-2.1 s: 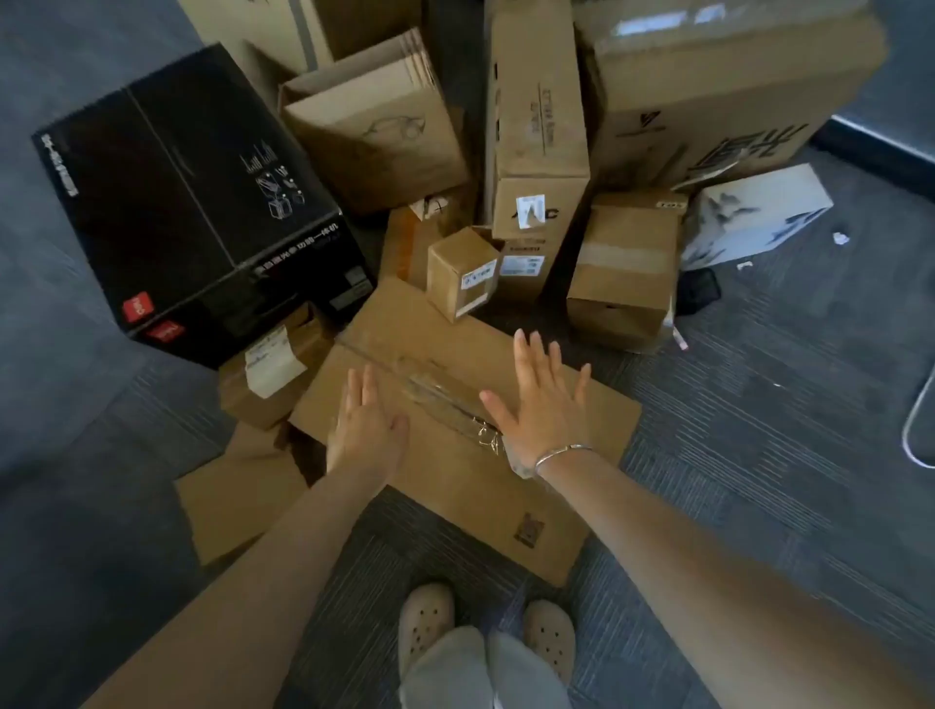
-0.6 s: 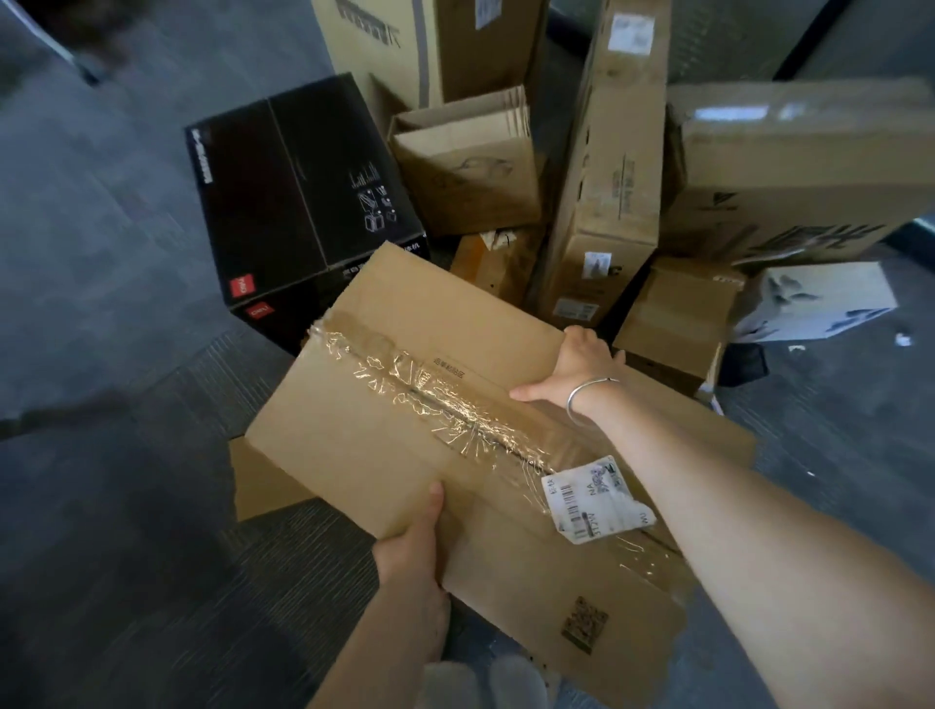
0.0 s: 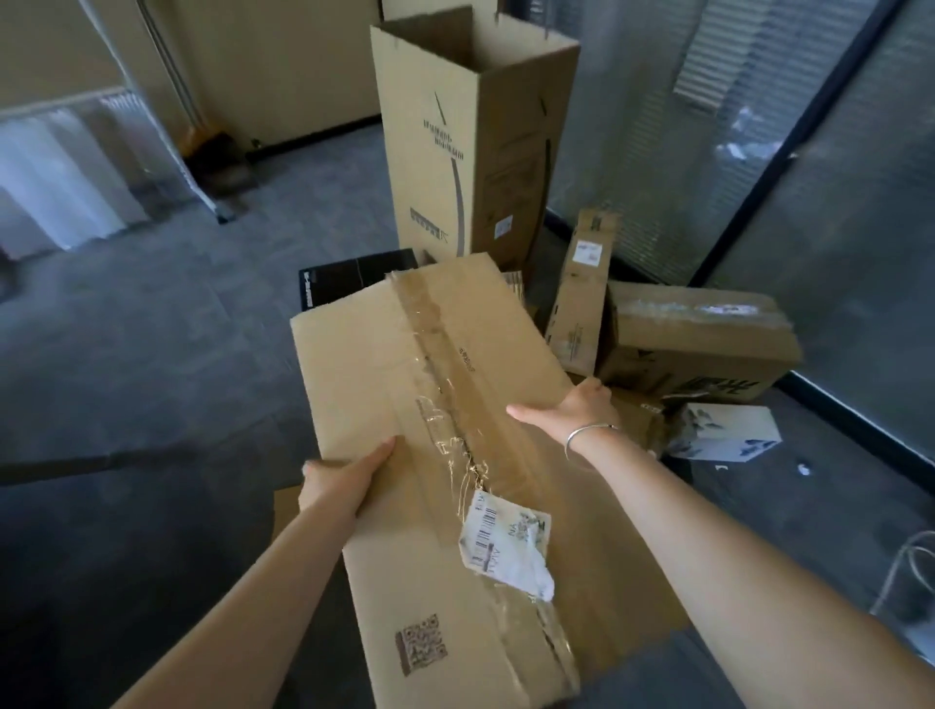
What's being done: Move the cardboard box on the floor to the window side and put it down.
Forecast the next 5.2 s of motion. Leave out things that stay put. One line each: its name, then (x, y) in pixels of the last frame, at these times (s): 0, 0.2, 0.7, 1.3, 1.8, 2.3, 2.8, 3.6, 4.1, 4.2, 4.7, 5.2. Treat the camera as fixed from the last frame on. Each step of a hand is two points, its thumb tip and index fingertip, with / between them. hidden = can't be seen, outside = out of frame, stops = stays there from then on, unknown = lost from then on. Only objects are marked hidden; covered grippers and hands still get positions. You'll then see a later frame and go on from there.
wide cardboard box with shipping label and QR code: (475, 475) (456, 493) (476, 693) hidden hidden hidden hidden hidden hidden hidden hidden hidden
left hand: (399, 431)/(339, 463) (361, 427)/(295, 433) outside/(142, 682) unknown
right hand: (508, 411)/(585, 389) (512, 416)/(595, 411) (550, 551)/(630, 473) unknown

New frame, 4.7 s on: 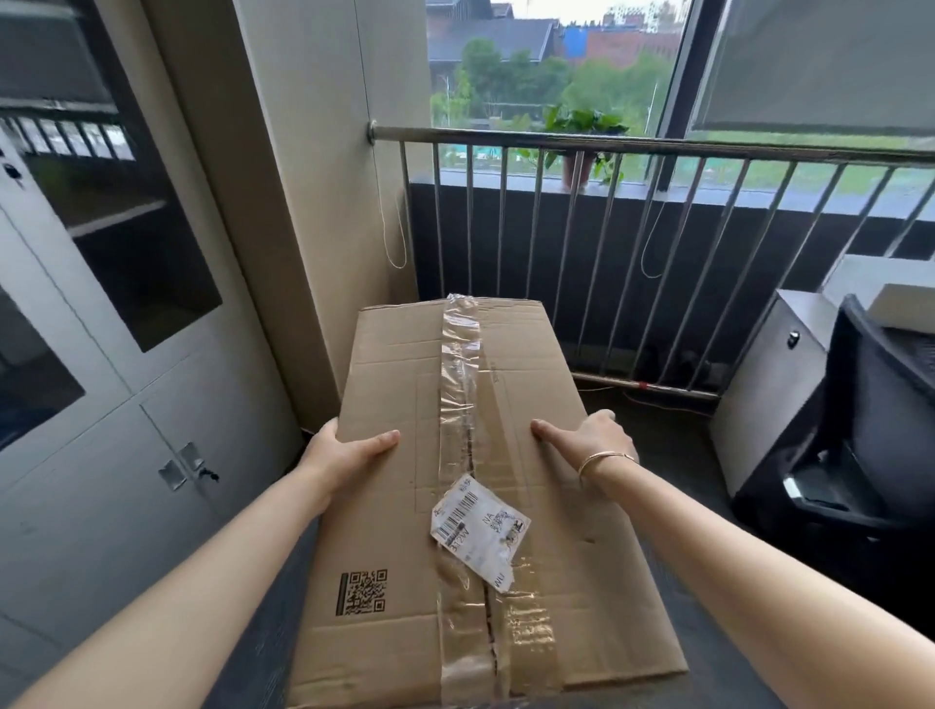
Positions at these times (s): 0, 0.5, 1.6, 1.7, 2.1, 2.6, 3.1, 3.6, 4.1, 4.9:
wide cardboard box with shipping label and QR code: (470, 477) (444, 323) (428, 317) (427, 325) (423, 354) (410, 369) (410, 369) (410, 369) (410, 369) hidden
left hand: (403, 429)/(372, 420) (407, 288)/(392, 289) (410, 298)/(401, 300) (410, 309)/(400, 312) (406, 343)/(395, 344) (393, 361)/(383, 361) (401, 368)/(394, 366) (430, 301)/(425, 306) (474, 256)/(475, 261) (522, 452)/(547, 466)
right hand: (533, 416)/(590, 425) (485, 294)/(523, 311) (452, 308)/(473, 318) (450, 319)/(470, 328) (444, 353)/(463, 360) (429, 368)/(447, 374) (421, 369)/(443, 368) (439, 304)/(454, 309) (482, 260)/(499, 269) (521, 466)/(549, 506)

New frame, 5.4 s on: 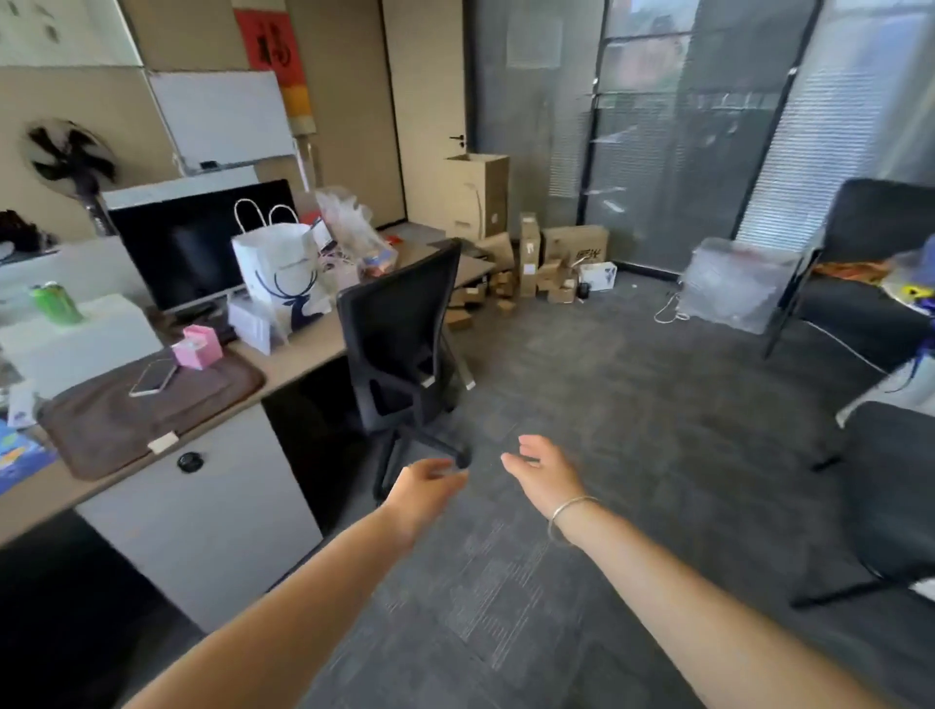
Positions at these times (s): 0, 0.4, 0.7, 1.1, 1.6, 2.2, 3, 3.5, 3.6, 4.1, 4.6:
left hand: (467, 471)/(457, 461) (511, 345)/(500, 348) (552, 308)/(542, 312) (593, 241)/(581, 247) (590, 202)/(582, 208) (594, 184)/(587, 190) (562, 173)/(556, 178) (569, 183)/(563, 188) (573, 185)/(568, 191) (570, 207)/(565, 213) (579, 225)/(579, 231)
right hand: (502, 457)/(515, 441) (537, 344)/(550, 340) (577, 305)/(585, 304) (607, 242)/(612, 242) (607, 203)/(610, 204) (603, 183)/(605, 185) (569, 175)/(570, 178) (583, 183)/(584, 186) (587, 184)/(588, 187) (589, 205)/(590, 207) (577, 221)/(579, 219)

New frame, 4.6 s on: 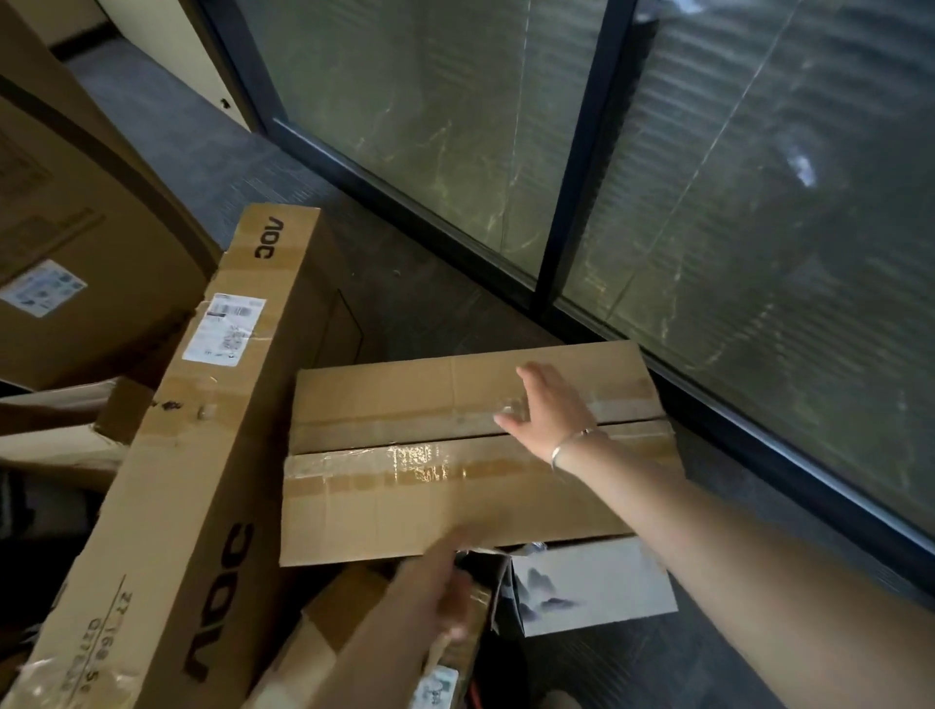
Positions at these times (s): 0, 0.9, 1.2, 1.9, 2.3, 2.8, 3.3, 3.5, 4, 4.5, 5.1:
taped brown cardboard box with black lettering: (475, 450) (489, 441) (506, 417) (503, 422) hidden hidden hidden hidden hidden hidden hidden
left hand: (481, 523)/(471, 579) (484, 484)/(492, 515) (492, 468)/(501, 509) unknown
right hand: (495, 411)/(519, 362) (446, 395)/(481, 336) (454, 359)/(507, 293) outside unknown

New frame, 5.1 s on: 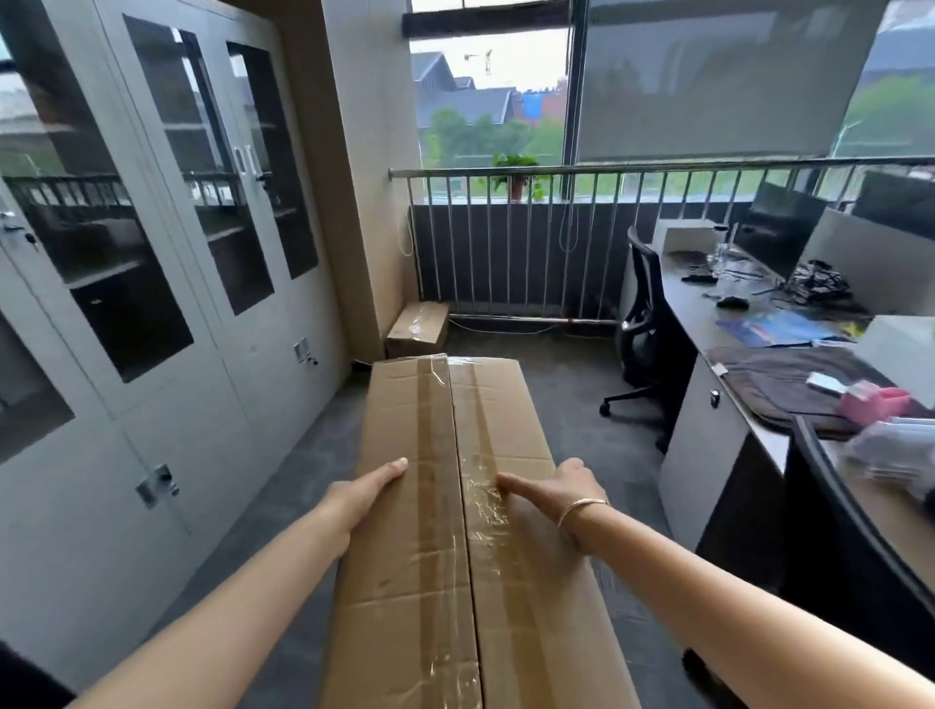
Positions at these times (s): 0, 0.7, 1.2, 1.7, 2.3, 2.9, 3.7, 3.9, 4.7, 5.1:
taped brown cardboard box with black lettering: (465, 526) (476, 306) (450, 256) (437, 233) (410, 230) (410, 253) (406, 266) (406, 264) (406, 264) hidden
left hand: (414, 455)/(391, 489) (450, 285)/(438, 310) (434, 239)/(426, 254) (423, 217)/(417, 235) (401, 219)/(397, 230) (402, 248)/(399, 254) (405, 263)/(402, 262) (405, 256)/(402, 256) (453, 223)/(456, 226) (475, 242)/(483, 247)
right hand: (489, 473)/(545, 476) (487, 285)/(511, 292) (462, 243)/(478, 252) (442, 220)/(457, 228) (418, 223)/(433, 231) (419, 249)/(432, 254) (416, 263)/(428, 267) (418, 257)/(430, 260) (454, 222)/(464, 226) (471, 244)/(482, 250)

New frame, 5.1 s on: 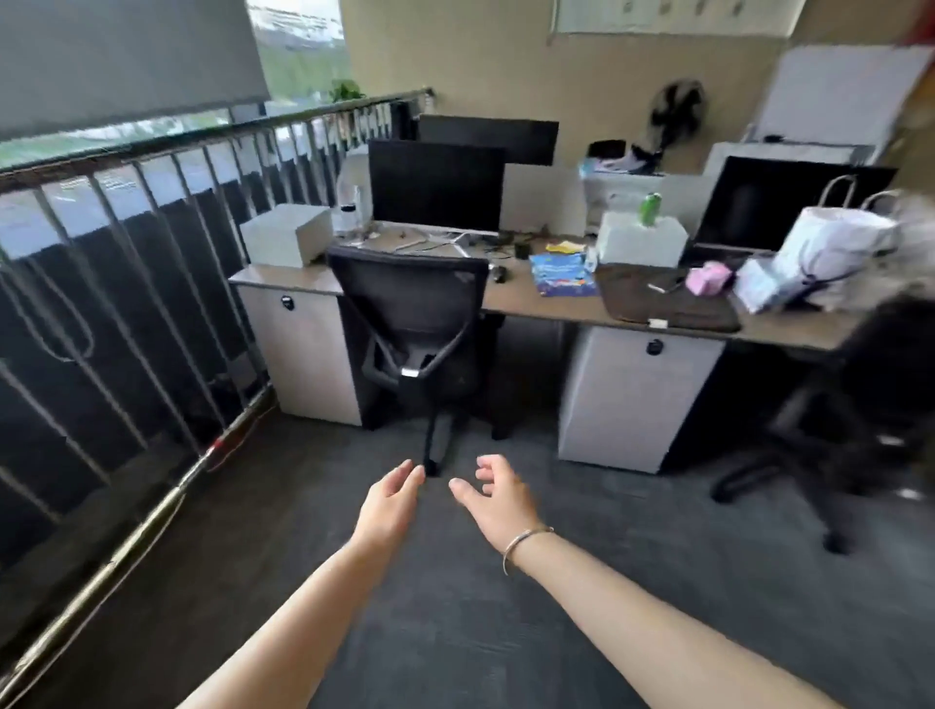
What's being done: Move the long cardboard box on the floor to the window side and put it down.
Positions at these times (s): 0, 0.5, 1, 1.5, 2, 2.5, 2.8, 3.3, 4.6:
left hand: (423, 467)/(412, 457) outside outside outside outside outside outside outside outside
right hand: (451, 480)/(474, 460) outside outside outside outside outside outside outside outside

